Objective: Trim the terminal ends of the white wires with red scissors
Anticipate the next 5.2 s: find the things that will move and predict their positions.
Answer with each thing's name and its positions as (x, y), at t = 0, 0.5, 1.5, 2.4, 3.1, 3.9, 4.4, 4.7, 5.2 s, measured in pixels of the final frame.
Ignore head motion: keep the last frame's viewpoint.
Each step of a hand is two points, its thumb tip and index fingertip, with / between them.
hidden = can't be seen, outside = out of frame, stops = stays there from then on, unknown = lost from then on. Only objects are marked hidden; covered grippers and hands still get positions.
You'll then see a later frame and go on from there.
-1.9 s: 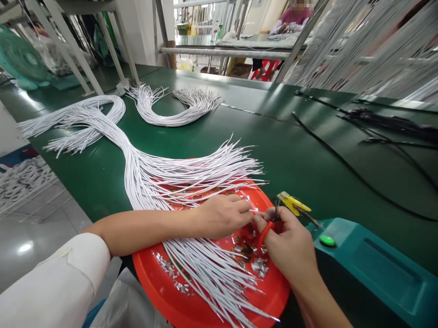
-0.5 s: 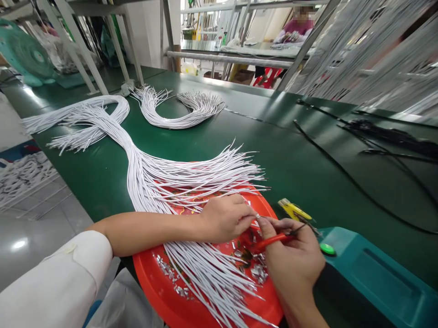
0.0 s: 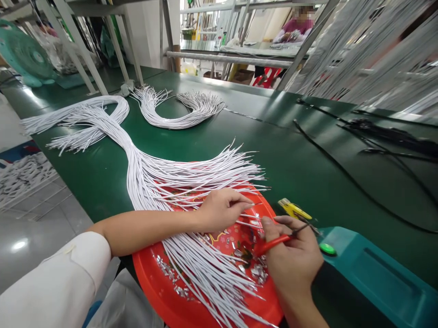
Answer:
red-handled scissors: (278, 241) (281, 239) (310, 239) (312, 240) (308, 240) (305, 239) stops
left hand: (250, 205)/(253, 207) (253, 217)/(257, 222) (241, 261)/(233, 252) (245, 229)/(244, 229) (190, 269)/(199, 252) (208, 249)/(208, 251) (218, 261)/(218, 262) (220, 252)/(220, 256) (270, 262)/(260, 259)
right hand: (263, 216)/(274, 220) (265, 215)/(280, 218) (296, 213)/(309, 220) (295, 214)/(308, 219) (292, 214)/(303, 217) (289, 214)/(300, 217) stops

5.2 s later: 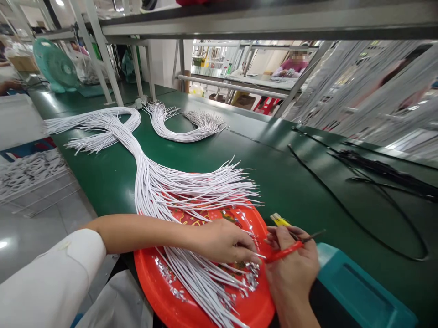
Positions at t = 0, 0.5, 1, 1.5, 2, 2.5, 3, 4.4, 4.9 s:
red-handled scissors: (292, 249) (281, 248) (265, 250) (268, 248) (244, 246) (242, 247) (242, 247) (258, 249) (260, 247)
left hand: (260, 266)/(252, 264) (245, 234)/(249, 236) (245, 232)/(244, 234) (245, 229)/(245, 232) (244, 226)/(245, 227) (244, 232)/(247, 232) (243, 232)/(244, 232) stops
right hand: (278, 225)/(287, 229) (267, 225)/(277, 228) (249, 229)/(260, 231) (254, 226)/(263, 229) (234, 232)/(235, 232) (234, 234)/(237, 238) (232, 235)/(235, 238) (245, 228)/(254, 229) (248, 227)/(257, 235)

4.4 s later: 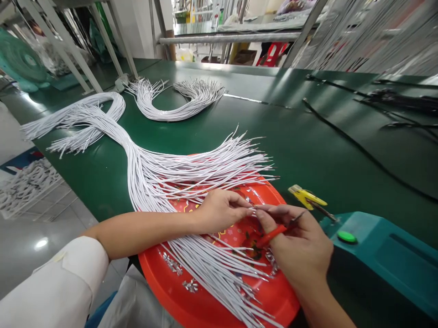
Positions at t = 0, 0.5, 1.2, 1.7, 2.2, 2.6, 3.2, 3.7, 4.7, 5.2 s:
red-handled scissors: (276, 232) (277, 230) (271, 230) (272, 229) (278, 227) (280, 225) (271, 225) (279, 227) (302, 225) (301, 224)
left hand: (256, 212)/(255, 213) (258, 212)/(255, 212) (257, 214)/(254, 215) (255, 214)/(253, 221) (255, 217)/(254, 219) (246, 212)/(250, 216) (250, 212)/(250, 215) (248, 207)/(250, 210) (242, 210)/(240, 204) (218, 222)/(219, 221)
right hand: (258, 211)/(268, 209) (261, 209)/(273, 216) (261, 214)/(266, 216) (258, 212)/(267, 211) (258, 207)/(269, 206) (257, 205)/(267, 207) (257, 210)/(264, 209) (258, 207)/(270, 201) (282, 202)/(298, 205) (280, 203)/(294, 204)

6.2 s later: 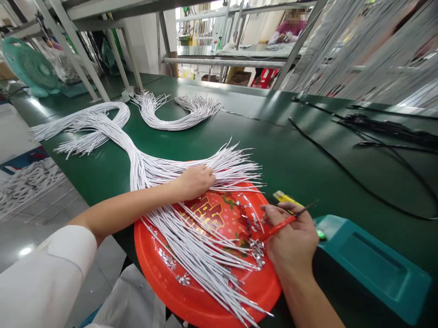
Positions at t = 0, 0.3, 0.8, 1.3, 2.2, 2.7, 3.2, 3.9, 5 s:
red-handled scissors: (284, 222) (285, 222) (290, 224) (281, 223) (260, 224) (260, 229) (266, 225) (264, 224) (242, 228)
left hand: (209, 179)/(207, 181) (224, 231)/(216, 227) (244, 227)/(242, 228) (245, 214)/(239, 215) (239, 210)/(241, 215) (236, 212)/(238, 220) (237, 208)/(243, 210) (237, 211)/(242, 214) (239, 208)/(242, 209)
right hand: (266, 205)/(278, 205) (265, 204)/(279, 206) (268, 205)/(282, 206) (263, 204)/(274, 205) (248, 209)/(254, 213) (248, 212)/(255, 212) (252, 207)/(259, 208) (250, 207)/(258, 210) (232, 218)/(232, 217)

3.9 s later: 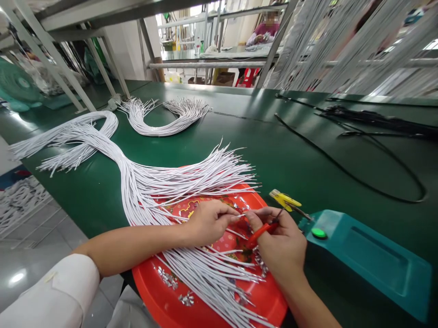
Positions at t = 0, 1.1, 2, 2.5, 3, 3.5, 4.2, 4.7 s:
red-handled scissors: (264, 229) (243, 234) (242, 237) (262, 230) (262, 225) (267, 233) (254, 237) (261, 230)
left hand: (236, 217)/(241, 220) (237, 214)/(240, 215) (233, 216)/(238, 219) (234, 212)/(237, 215) (228, 223)/(233, 225) (237, 226)/(240, 228) (230, 203)/(231, 204) (236, 213)/(238, 213)
right hand: (248, 212)/(256, 214) (231, 224)/(231, 224) (230, 224)/(232, 229) (249, 214)/(253, 209) (248, 229)/(238, 218) (241, 227)/(254, 222) (231, 225)/(239, 216) (242, 214)/(253, 210)

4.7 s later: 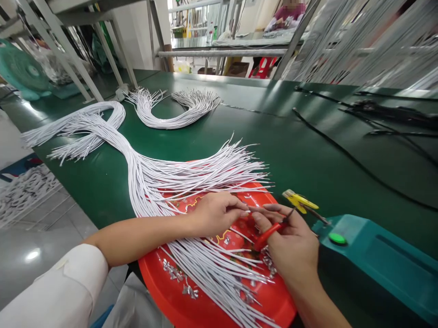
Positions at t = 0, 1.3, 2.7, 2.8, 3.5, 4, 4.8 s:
red-handled scissors: (272, 231) (309, 229) (283, 233) (274, 236) (277, 233) stops
left hand: (246, 211)/(248, 211) (254, 269)/(248, 258) (254, 215)/(253, 219) (250, 216)/(249, 218) (248, 216)/(250, 218) stops
right hand: (253, 212)/(265, 209) (290, 205)/(306, 210) (264, 212)/(278, 215) (259, 216)/(269, 217) (258, 214)/(271, 213) (262, 211)/(274, 212) (258, 213)/(270, 213)

